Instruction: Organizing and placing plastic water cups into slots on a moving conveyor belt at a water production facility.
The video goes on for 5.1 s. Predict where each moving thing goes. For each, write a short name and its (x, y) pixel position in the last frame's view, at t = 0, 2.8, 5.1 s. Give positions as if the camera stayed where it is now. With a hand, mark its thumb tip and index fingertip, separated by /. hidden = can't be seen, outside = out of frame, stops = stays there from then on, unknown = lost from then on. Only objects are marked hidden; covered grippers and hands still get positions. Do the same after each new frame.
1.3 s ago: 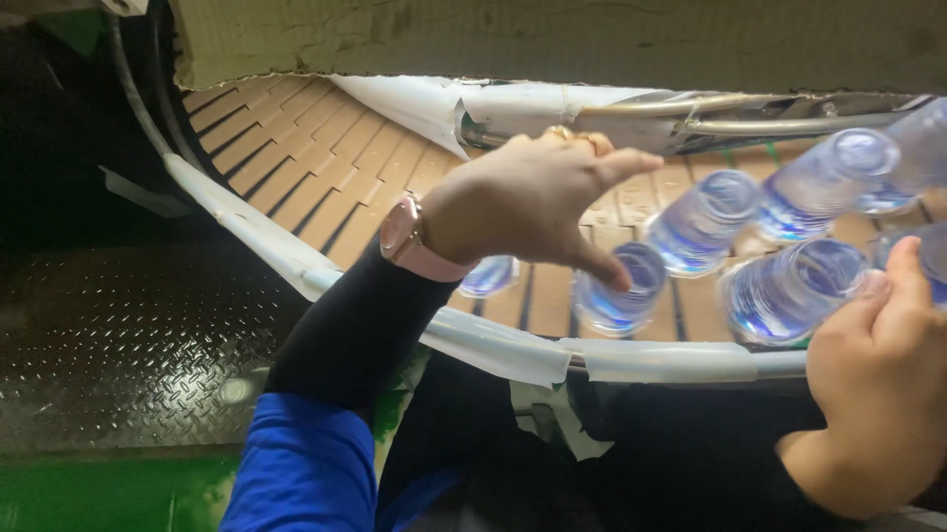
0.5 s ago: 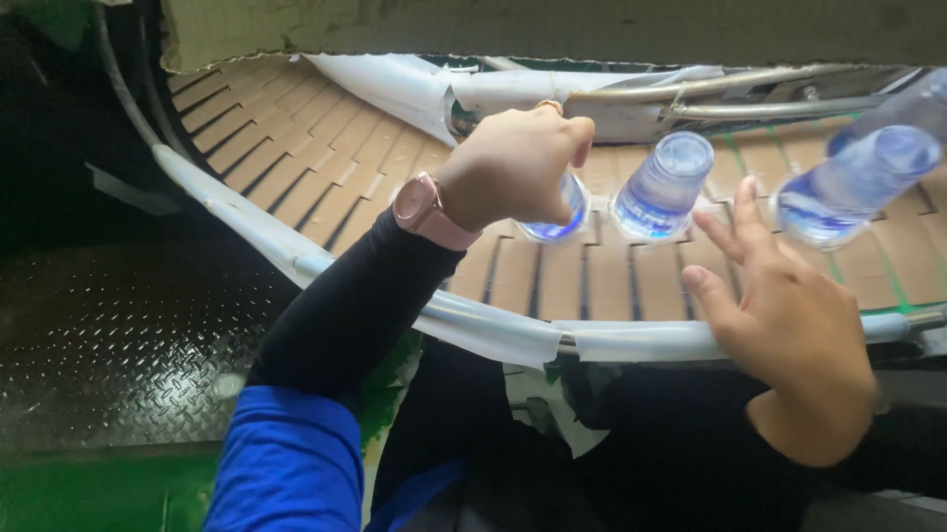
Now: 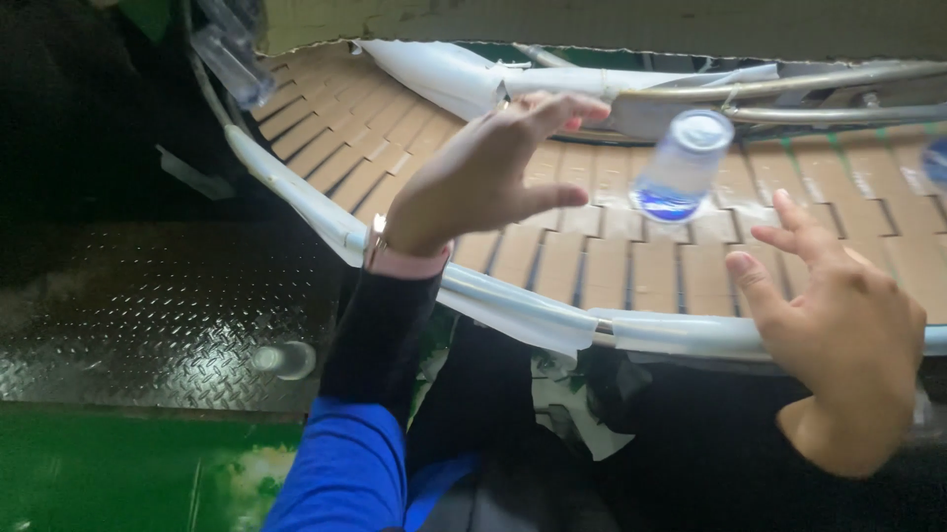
left hand: (586, 204)/(601, 115) (710, 311)/(706, 245) (695, 277)/(713, 222)
right hand: (741, 255)/(777, 196) outside (913, 264)/(881, 249)

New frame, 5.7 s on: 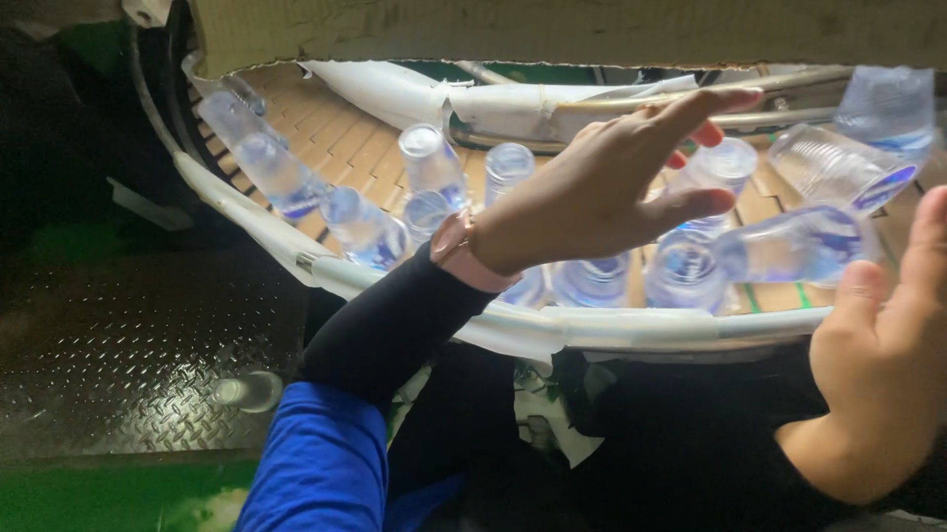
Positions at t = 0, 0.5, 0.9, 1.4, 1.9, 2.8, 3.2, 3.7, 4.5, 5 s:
clear plastic water cup: hidden (529, 265) (691, 244) hidden hidden hidden hidden hidden hidden hidden
clear plastic water cup: hidden hidden hidden (469, 256) (563, 266) (541, 166) hidden hidden hidden hidden
clear plastic water cup: hidden hidden hidden hidden hidden hidden hidden hidden (525, 234) (505, 226)
left hand: (730, 202)/(745, 88) (573, 303)/(621, 199) (673, 261)/(680, 210) (554, 246)/(514, 110) (517, 281)/(545, 232) (335, 223)/(304, 188) (354, 248)/(348, 227) (366, 236)/(371, 235) (542, 283)/(541, 185) (502, 238)/(487, 170)

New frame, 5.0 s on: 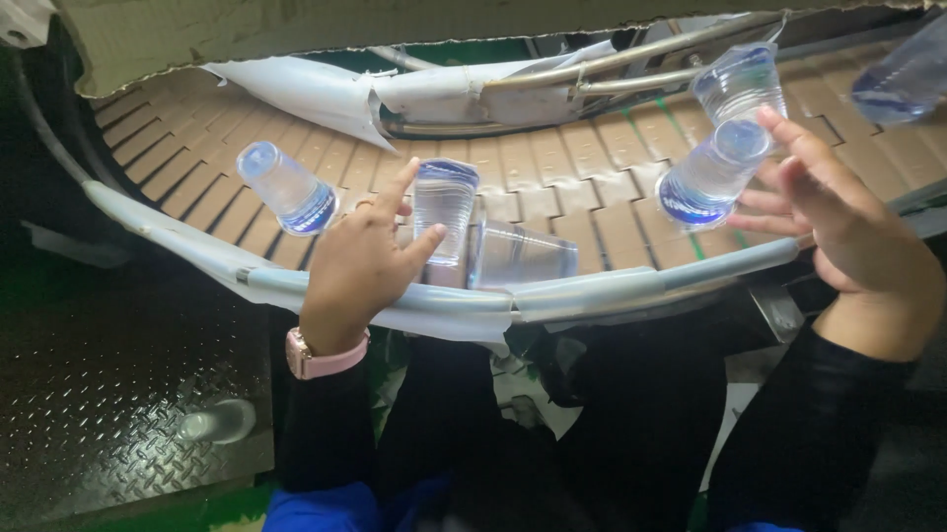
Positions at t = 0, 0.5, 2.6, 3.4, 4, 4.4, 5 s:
clear plastic water cup: (444, 214) (613, 141) hidden hidden hidden hidden hidden
clear plastic water cup: hidden hidden hidden (409, 226) (410, 210) (386, 216) (629, 154)
left hand: (440, 226)/(417, 159) (451, 242)/(418, 167) (329, 258)/(342, 252) (447, 241)/(434, 193) (414, 241)/(392, 155) (388, 231)/(359, 197) (340, 221)/(299, 192)
right hand: (784, 167)/(763, 115) (681, 212)/(706, 165) unknown

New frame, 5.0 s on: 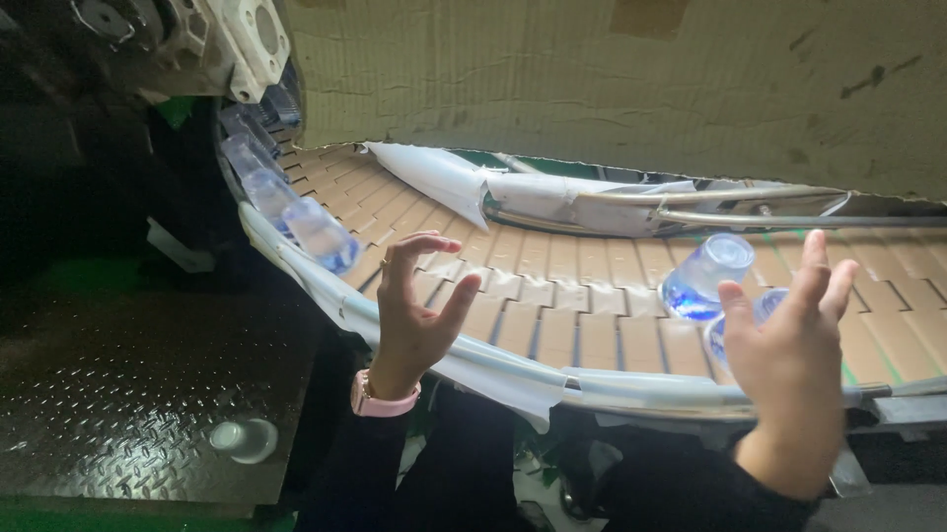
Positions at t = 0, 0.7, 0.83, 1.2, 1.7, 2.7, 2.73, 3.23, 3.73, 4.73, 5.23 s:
clear plastic water cup: hidden hidden hidden hidden hidden (462, 275) (464, 278) (579, 259) (579, 259) hidden hidden
left hand: (473, 277)/(448, 248) (433, 289)/(411, 271) (434, 288)/(415, 275) (432, 289)/(423, 283) (452, 277)/(445, 270) (463, 290)/(464, 247) (462, 289)/(465, 247) (487, 297)/(470, 248) (458, 300)/(456, 269) (483, 325)/(483, 234) (428, 317)/(417, 249)
right hand: (725, 292)/(809, 232) (718, 322)/(687, 323) (810, 307)/(737, 347) (901, 340)/(795, 319) (886, 396)/(869, 293) (649, 315)/(718, 251) (649, 316)/(725, 230) (633, 318)/(663, 262) (642, 297)/(649, 248) (844, 288)/(799, 237) unknown

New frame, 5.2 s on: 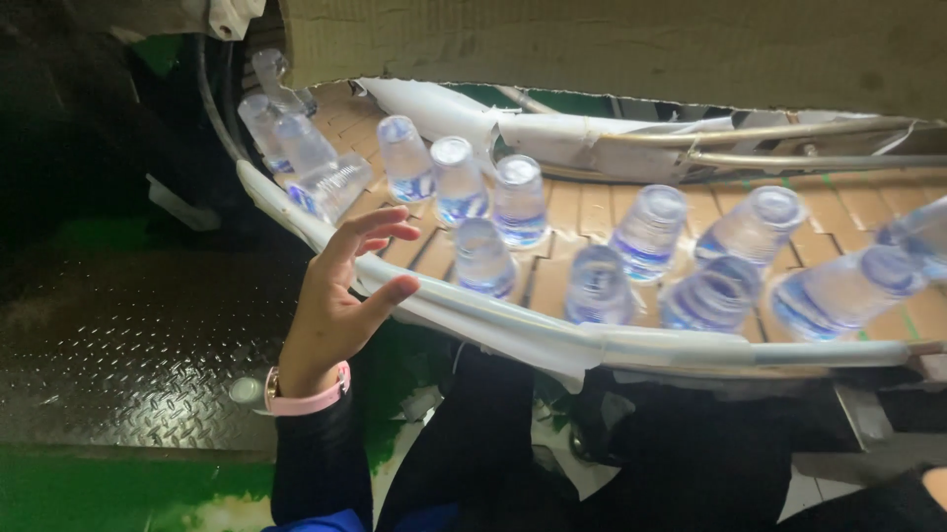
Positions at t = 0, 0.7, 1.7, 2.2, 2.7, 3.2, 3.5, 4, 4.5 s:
clear plastic water cup: (330, 188) (493, 268) (598, 260) hidden hidden hidden hidden hidden hidden
clear plastic water cup: hidden hidden hidden hidden hidden (582, 293) (666, 220) hidden hidden
left hand: (420, 283)/(406, 206) (495, 256)/(484, 246) (467, 240)/(451, 194) (473, 245)/(459, 198) (444, 243)/(433, 221) (566, 302)/(601, 245) (647, 229)/(664, 192) (618, 281)/(682, 182) (608, 310)/(625, 200)

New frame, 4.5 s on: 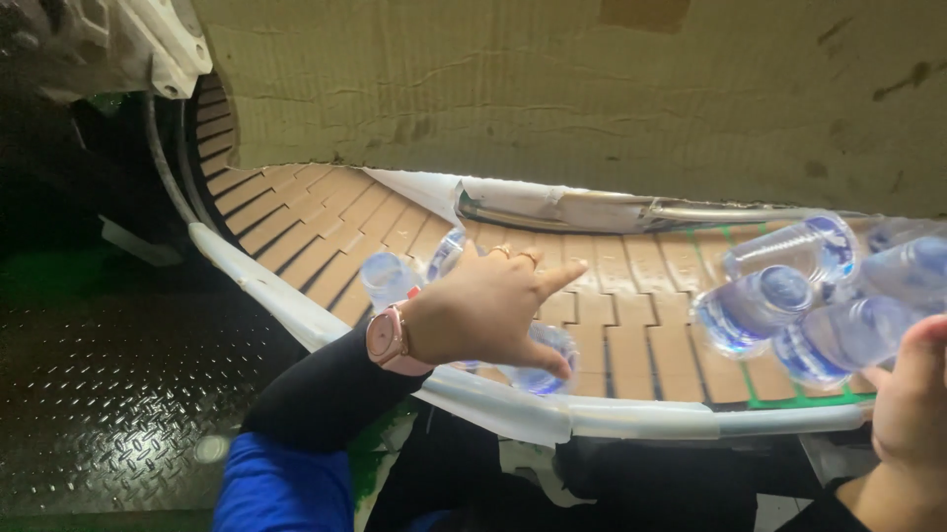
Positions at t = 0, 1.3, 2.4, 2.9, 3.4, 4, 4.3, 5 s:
clear plastic water cup: hidden hidden (387, 344) (675, 268) hidden hidden hidden hidden
clear plastic water cup: hidden hidden hidden hidden hidden (482, 342) (499, 331) (479, 346)
left hand: (571, 381)/(585, 263) (481, 256)/(523, 220) (424, 370)/(423, 272) (685, 294)/(706, 229) (492, 357)/(498, 263) (486, 367)/(494, 334) (495, 361)/(478, 287) (489, 367)/(485, 350)
right hand: (927, 309)/(930, 268) (701, 318)/(705, 318) (729, 386)/(716, 312) (857, 283)/(844, 208) unknown

